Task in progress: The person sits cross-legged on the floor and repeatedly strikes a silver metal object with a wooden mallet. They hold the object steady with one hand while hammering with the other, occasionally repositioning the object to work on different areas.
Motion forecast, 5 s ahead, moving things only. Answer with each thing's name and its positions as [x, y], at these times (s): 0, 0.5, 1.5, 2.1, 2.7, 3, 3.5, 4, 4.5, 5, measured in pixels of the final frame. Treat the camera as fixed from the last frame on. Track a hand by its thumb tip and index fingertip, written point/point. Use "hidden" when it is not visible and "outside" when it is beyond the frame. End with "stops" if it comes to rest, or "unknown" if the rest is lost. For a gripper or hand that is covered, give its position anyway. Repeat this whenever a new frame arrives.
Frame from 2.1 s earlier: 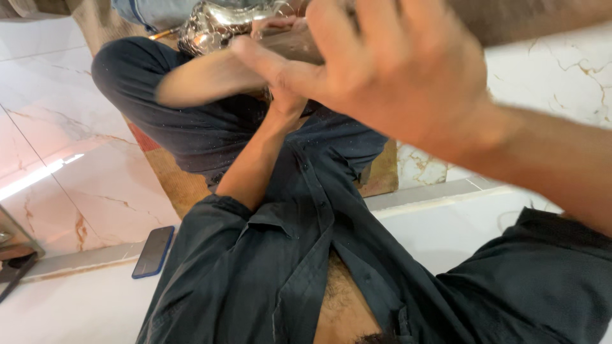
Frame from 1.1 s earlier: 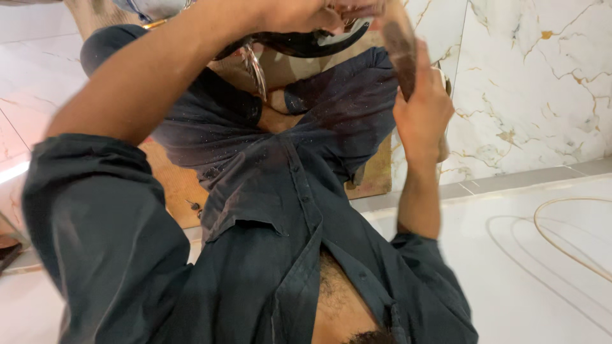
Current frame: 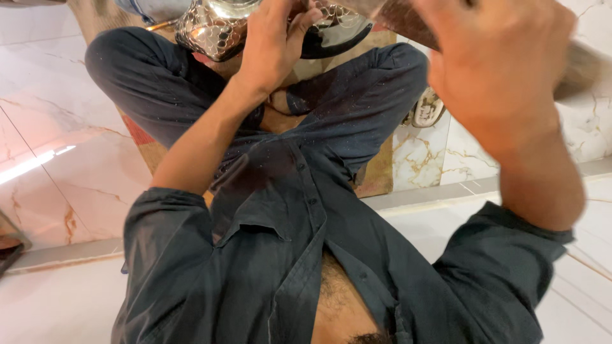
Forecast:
long wooden mallet: [440, 24] [287, 40] [437, 55] [397, 109] [396, 89] [396, 89] [396, 89] [396, 89] [400, 108] [397, 110]
engraved silver metal vase: [277, 24] [277, 24] [277, 24] [277, 24] outside outside outside outside stops
small metal chisel: hidden hidden outside outside outside outside outside outside [158, 74] [137, 3]
left hand: [319, 12]/outside [306, 35]/[308, 18] outside outside outside outside outside outside [142, 75]/[127, 41] [172, 10]/outside
right hand: [455, 34]/outside [368, 42]/[307, 26] [410, 79]/[456, 28] [384, 82]/[446, 47] outside outside outside [458, 22]/outside [375, 98]/[436, 72] [371, 113]/[422, 81]

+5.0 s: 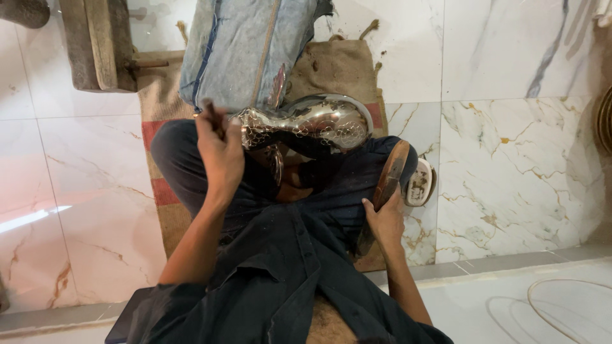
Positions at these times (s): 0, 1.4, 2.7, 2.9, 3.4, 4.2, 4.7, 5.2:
long wooden mallet: [382, 196] [340, 117] [411, 176] [408, 185] [415, 196] [435, 146] [425, 149] [405, 164]
small metal chisel: [212, 117] hidden [347, 124] [360, 130] [360, 149] [334, 121] hidden hidden
left hand: [233, 121]/[225, 111] [316, 131]/[298, 120] [344, 137]/[357, 118] [347, 141]/[364, 123] [344, 154]/[371, 151] [336, 136]/[343, 118] [323, 135]/[316, 131] [313, 143]/[314, 137]
right hand: [363, 197]/[401, 176] [372, 131]/[334, 111] [408, 192]/[431, 158] [386, 199]/[423, 167] [386, 196]/[421, 186] [418, 159]/[436, 120] [404, 143]/[363, 114] [378, 140]/[319, 128]

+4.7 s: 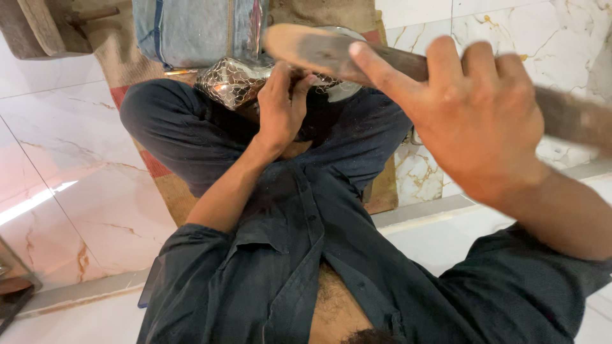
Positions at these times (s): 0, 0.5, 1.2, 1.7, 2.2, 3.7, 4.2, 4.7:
long wooden mallet: [445, 81] [418, 104] [457, 63] outside [435, 18] [411, 132] [468, 35] [439, 7]
small metal chisel: hidden hidden [279, 57] [284, 49] [317, 42] [356, 79] [325, 37] [309, 41]
left hand: [311, 76]/[302, 71] [301, 86]/[301, 79] [302, 60]/[282, 43] [304, 57]/[291, 41] [329, 57]/[324, 32] [338, 89]/[362, 81] [329, 62]/[333, 29] [319, 59]/[314, 29]
right hand: [412, 75]/[357, 41] [379, 75]/[301, 69] [419, 51]/[366, 16] [370, 13]/outside [437, 28]/outside [396, 138]/[433, 113] [433, 69]/[479, 7] [425, 36]/outside

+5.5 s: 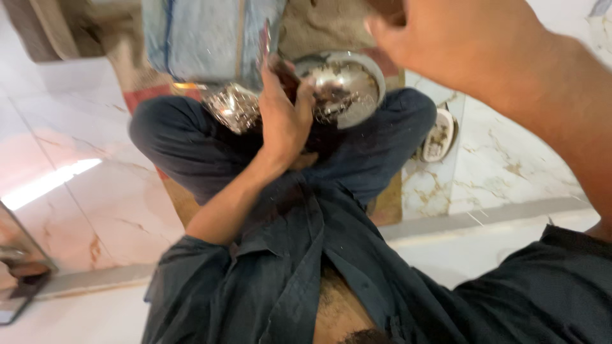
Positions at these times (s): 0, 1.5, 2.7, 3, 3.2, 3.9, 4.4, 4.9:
long wooden mallet: [390, 11] [421, 158] [482, 111] [468, 83] [475, 87] [462, 25] [466, 20] [457, 101]
small metal chisel: [285, 76] [373, 110] [372, 83] [354, 64] [346, 64] [301, 67] [324, 56] [367, 75]
left hand: [307, 82]/[291, 66] [351, 121]/[372, 111] [358, 102]/[373, 86] [349, 90]/[350, 74] [344, 89]/[346, 69] [323, 74]/[307, 62] [337, 75]/[325, 61] [362, 97]/[369, 76]
right hand: [383, 36]/[398, 2] [410, 162]/[441, 138] [426, 144]/[449, 123] [455, 108]/[475, 54] [460, 100]/[464, 57] [454, 49]/[437, 28] [448, 34]/[456, 15] [459, 113]/[464, 67]

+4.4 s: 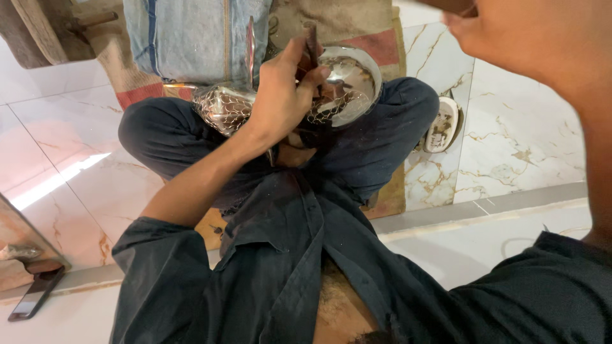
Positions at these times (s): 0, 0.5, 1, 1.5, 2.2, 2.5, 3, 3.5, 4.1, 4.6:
long wooden mallet: [459, 6] [453, 91] [458, 163] [404, 160] [411, 160] [471, 115] [429, 107] [445, 107] [451, 54] [472, 125]
small metal chisel: [311, 50] [356, 68] [369, 115] [382, 100] [369, 109] [365, 85] [344, 72] [311, 58] [326, 66] [369, 96]
left hand: [325, 69]/[312, 54] [351, 92]/[357, 70] [349, 124]/[368, 122] [361, 112]/[388, 95] [347, 118]/[371, 110] [347, 106]/[363, 88] [336, 93]/[349, 65] [326, 82]/[314, 47] [329, 87]/[327, 58] [353, 116]/[367, 101]
right hand: [439, 22]/outside [455, 103]/[459, 55] [408, 152]/[457, 146] [376, 166]/[421, 135] [400, 158]/[433, 133] [420, 129]/[453, 109] [427, 123]/[440, 76] [445, 120]/[422, 67] [453, 78]/[442, 30] [419, 130]/[466, 106]

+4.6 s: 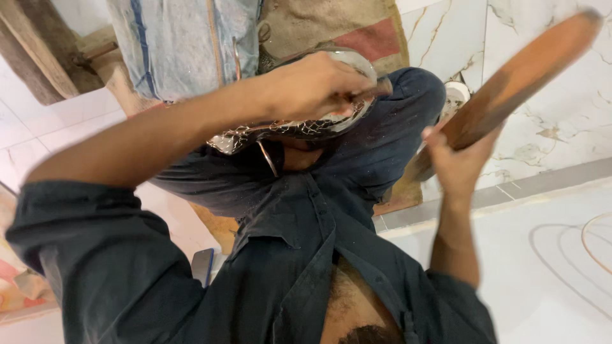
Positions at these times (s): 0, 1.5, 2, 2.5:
long wooden mallet: [488, 110] [411, 167] [466, 130] [426, 117]
small metal chisel: [369, 93] [377, 124] [374, 99] [353, 60]
left hand: [353, 116]/[367, 98] [357, 136]/[381, 130] [354, 111]/[369, 99] [348, 90]/[362, 44]
right hand: [429, 120]/[479, 90] [396, 155]/[433, 141] [405, 133]/[431, 115] [428, 135]/[440, 86]

